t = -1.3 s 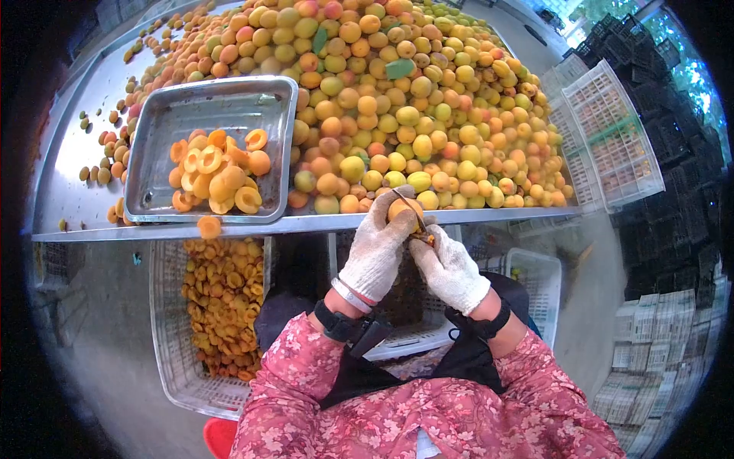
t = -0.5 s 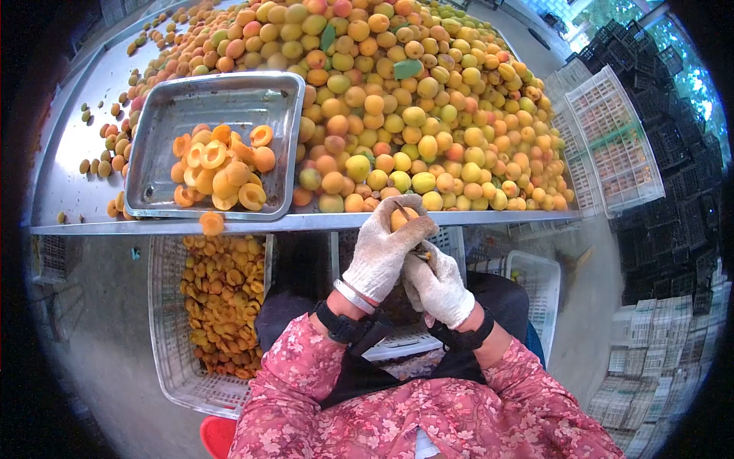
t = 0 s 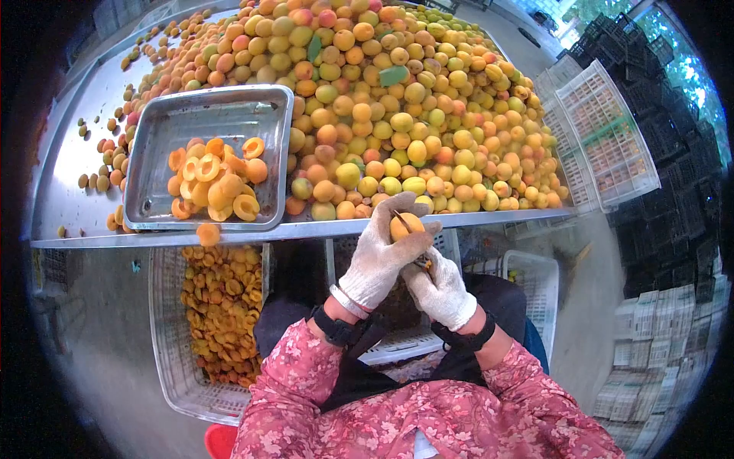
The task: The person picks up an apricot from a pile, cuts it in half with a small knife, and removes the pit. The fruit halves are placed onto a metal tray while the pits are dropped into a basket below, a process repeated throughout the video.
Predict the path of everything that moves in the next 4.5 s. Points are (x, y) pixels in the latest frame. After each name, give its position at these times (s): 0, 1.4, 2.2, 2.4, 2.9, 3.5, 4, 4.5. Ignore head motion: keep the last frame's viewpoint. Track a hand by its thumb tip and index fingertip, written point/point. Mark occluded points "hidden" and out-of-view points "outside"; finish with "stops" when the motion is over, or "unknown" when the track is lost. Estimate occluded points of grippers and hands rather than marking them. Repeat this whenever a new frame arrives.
small red-handled knife: (417, 252) (425, 248) (421, 265) (421, 269) (424, 276) (428, 256) (449, 207) (445, 192)
yellow-orange apricot: (406, 227) (409, 227) (404, 232) (406, 234) (411, 241) (421, 231) (417, 207) (428, 198)
left hand: (429, 234)/(414, 204) (422, 236)/(416, 207) (429, 244)/(416, 217) (425, 247)/(417, 216) (424, 258)/(427, 219) (429, 247)/(425, 209) (427, 216)/(414, 192) (426, 199)/(416, 187)
right hand: (405, 266)/(403, 249) (410, 261)/(416, 243) (402, 280)/(402, 265) (404, 285)/(400, 274) (408, 289)/(399, 283) (415, 268)/(423, 235) (425, 236)/(435, 190) (423, 228)/(422, 182)

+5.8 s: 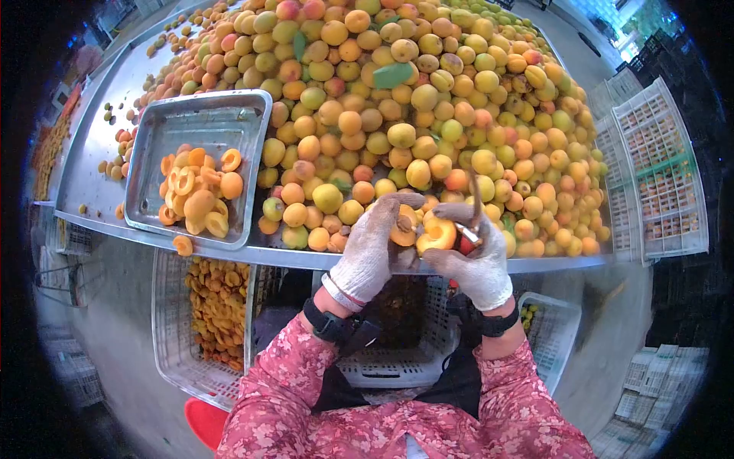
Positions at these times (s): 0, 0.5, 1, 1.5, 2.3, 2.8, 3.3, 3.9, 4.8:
small red-handled knife: (473, 229) (488, 227) (473, 226) (470, 234) (467, 233) (466, 234) (486, 242) (522, 248) (510, 245)
yellow-orange apricot: (420, 231) (399, 218) (407, 226) (409, 234) (432, 237) (434, 236) (424, 244) (430, 253) (428, 260)
left hand: (396, 208)/(417, 200) (381, 194)/(412, 193) (382, 196)/(417, 195) (438, 230)/(444, 228) (413, 225)/(430, 228) (419, 228)/(432, 232) (416, 233)/(425, 218) (452, 265)/(433, 228) (447, 273)/(437, 237)
right hand: (426, 260)/(438, 211) (456, 231)/(465, 199) (437, 235)/(445, 216) (443, 232)/(449, 219) (425, 257)/(439, 213) (429, 258)/(434, 216) (472, 217)/(472, 200) (549, 221)/(549, 192) (542, 213)/(523, 209)

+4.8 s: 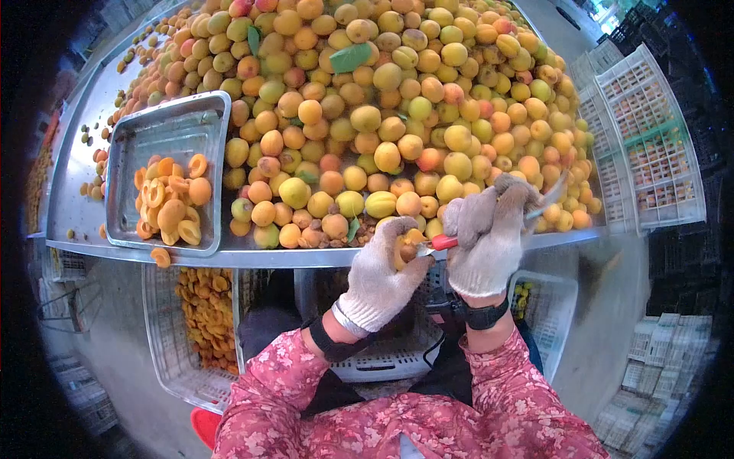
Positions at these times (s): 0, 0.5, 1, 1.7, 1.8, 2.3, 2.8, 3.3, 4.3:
small red-handled knife: (487, 226) (458, 225) (435, 251) (544, 232) (545, 232) (536, 235) (535, 229) (431, 214) (404, 217)
yellow-orange apricot: (409, 247) (422, 246) (307, 215) (166, 175) (177, 171) (179, 167) stops
orange apricot: hidden hidden hidden hidden hidden hidden hidden (371, 187) (375, 225)
left hand: (424, 261)/(409, 223) (424, 265)/(421, 232) (411, 276)/(408, 259) (171, 184)/(156, 164) (201, 177)/(184, 155) (412, 224)/(431, 193) (411, 215)/(405, 187) (375, 190)/(373, 165) (382, 228)/(381, 205)
right hand: (521, 188)/(499, 186) (496, 176)/(482, 185) (401, 278)/(403, 244) (568, 192)/(552, 186) (571, 194)/(554, 188) (540, 203)/(528, 198) (565, 180)/(546, 179) (436, 198)/(415, 219) (392, 242)/(394, 195)

